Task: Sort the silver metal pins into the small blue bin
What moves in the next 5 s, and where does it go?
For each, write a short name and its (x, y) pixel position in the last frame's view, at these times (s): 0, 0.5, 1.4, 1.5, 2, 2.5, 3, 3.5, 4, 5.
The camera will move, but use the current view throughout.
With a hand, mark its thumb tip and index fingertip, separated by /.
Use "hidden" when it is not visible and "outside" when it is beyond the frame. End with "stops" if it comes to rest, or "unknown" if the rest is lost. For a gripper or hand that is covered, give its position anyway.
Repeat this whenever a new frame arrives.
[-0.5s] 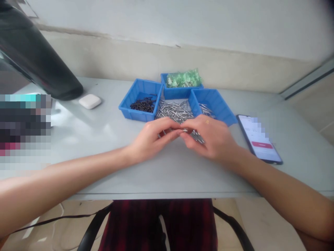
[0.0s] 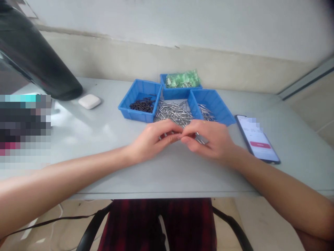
silver metal pin: (181, 135) (178, 131) (181, 131) (184, 128) (203, 109) hidden hidden hidden hidden hidden
left hand: (180, 136)/(182, 138) (179, 133)/(180, 134) (182, 135)/(179, 136) (184, 135)/(181, 135) (175, 142)/(177, 142) (172, 140)/(177, 142) (171, 141)/(179, 146) (173, 144)/(178, 147) (175, 145)/(178, 147) (175, 146)/(177, 148)
right hand: (183, 140)/(184, 142) (183, 136)/(178, 134) (185, 133)/(181, 132) (190, 128)/(185, 129) (212, 103)/(209, 104) (201, 110)/(200, 110) (181, 137)/(183, 137) (180, 139)/(183, 139) stops

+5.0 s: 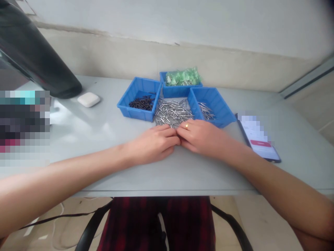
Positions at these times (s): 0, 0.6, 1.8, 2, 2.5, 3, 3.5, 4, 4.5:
left hand: (175, 145)/(176, 147) (174, 145)/(177, 147) (174, 145)/(178, 146) (174, 145)/(177, 147) (174, 146)/(177, 147) (174, 145)/(177, 146) (174, 145)/(177, 146) (173, 140)/(172, 142) (167, 134)/(170, 136)

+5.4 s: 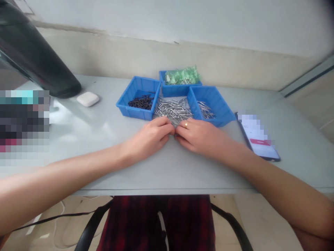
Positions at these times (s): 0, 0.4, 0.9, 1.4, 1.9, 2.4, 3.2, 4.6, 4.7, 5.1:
left hand: (168, 133)/(172, 137) (170, 134)/(173, 137) (168, 134)/(173, 137) (168, 135)/(173, 139) (170, 135)/(175, 140) (175, 143)/(179, 148) (175, 126)/(164, 137) (177, 132)/(176, 131) (177, 132)/(175, 133) (177, 133)/(174, 135)
right hand: (177, 137)/(179, 136) (178, 137)/(180, 136) (178, 137)/(179, 136) (178, 137)/(179, 136) (178, 137)/(179, 136) (179, 136)/(176, 134) (179, 131)/(184, 136) (180, 131)/(182, 131) (180, 132)/(177, 125) (179, 134)/(172, 120)

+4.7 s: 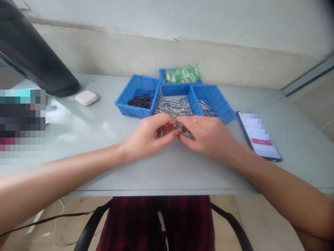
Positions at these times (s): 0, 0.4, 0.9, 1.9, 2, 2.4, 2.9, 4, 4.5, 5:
left hand: (177, 132)/(175, 132) (176, 133)/(173, 135) (176, 133)/(172, 135) (175, 134)/(169, 139) (174, 134)/(168, 139) (175, 135)/(167, 139) stops
right hand: (179, 131)/(176, 125) (179, 134)/(171, 119) (181, 134)/(173, 125) (181, 135)/(174, 131) (180, 135)/(174, 131) (181, 136)/(174, 133) (181, 136)/(175, 134) stops

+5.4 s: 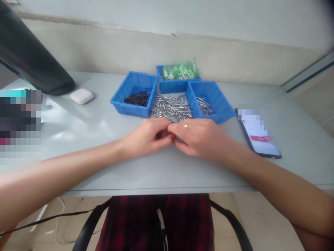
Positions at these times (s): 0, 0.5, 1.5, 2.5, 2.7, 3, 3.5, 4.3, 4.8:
left hand: (172, 135)/(165, 140) (172, 136)/(166, 140) (171, 136)/(165, 141) (170, 137)/(164, 141) (169, 137)/(164, 141) (170, 138)/(164, 142) (170, 137)/(163, 142) (171, 124)/(171, 128) (173, 128)/(170, 133)
right hand: (177, 137)/(172, 134) (178, 137)/(172, 134) (177, 138)/(173, 135) (177, 139)/(174, 136) (177, 139)/(174, 137) (177, 138)/(174, 137) (177, 138)/(173, 136) (177, 131)/(165, 115) (176, 129)/(173, 112)

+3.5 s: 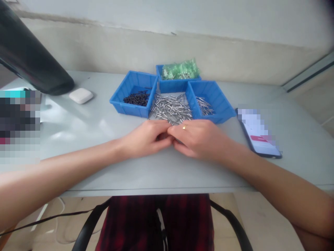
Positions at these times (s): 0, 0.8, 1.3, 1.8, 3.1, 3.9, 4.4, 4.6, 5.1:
silver metal pin: hidden hidden (171, 123) (173, 120) (174, 124) (174, 129) stops
left hand: (169, 137)/(163, 142) (171, 124)/(171, 128) (173, 128)/(170, 133) (169, 120)/(167, 127) (173, 124)/(170, 131) (171, 130)/(168, 136) (171, 131)/(167, 136) stops
right hand: (177, 138)/(173, 136) (176, 131)/(165, 114) (175, 128)/(172, 112) (179, 123)/(178, 121) (177, 128)/(179, 128) (177, 132)/(180, 135) stops

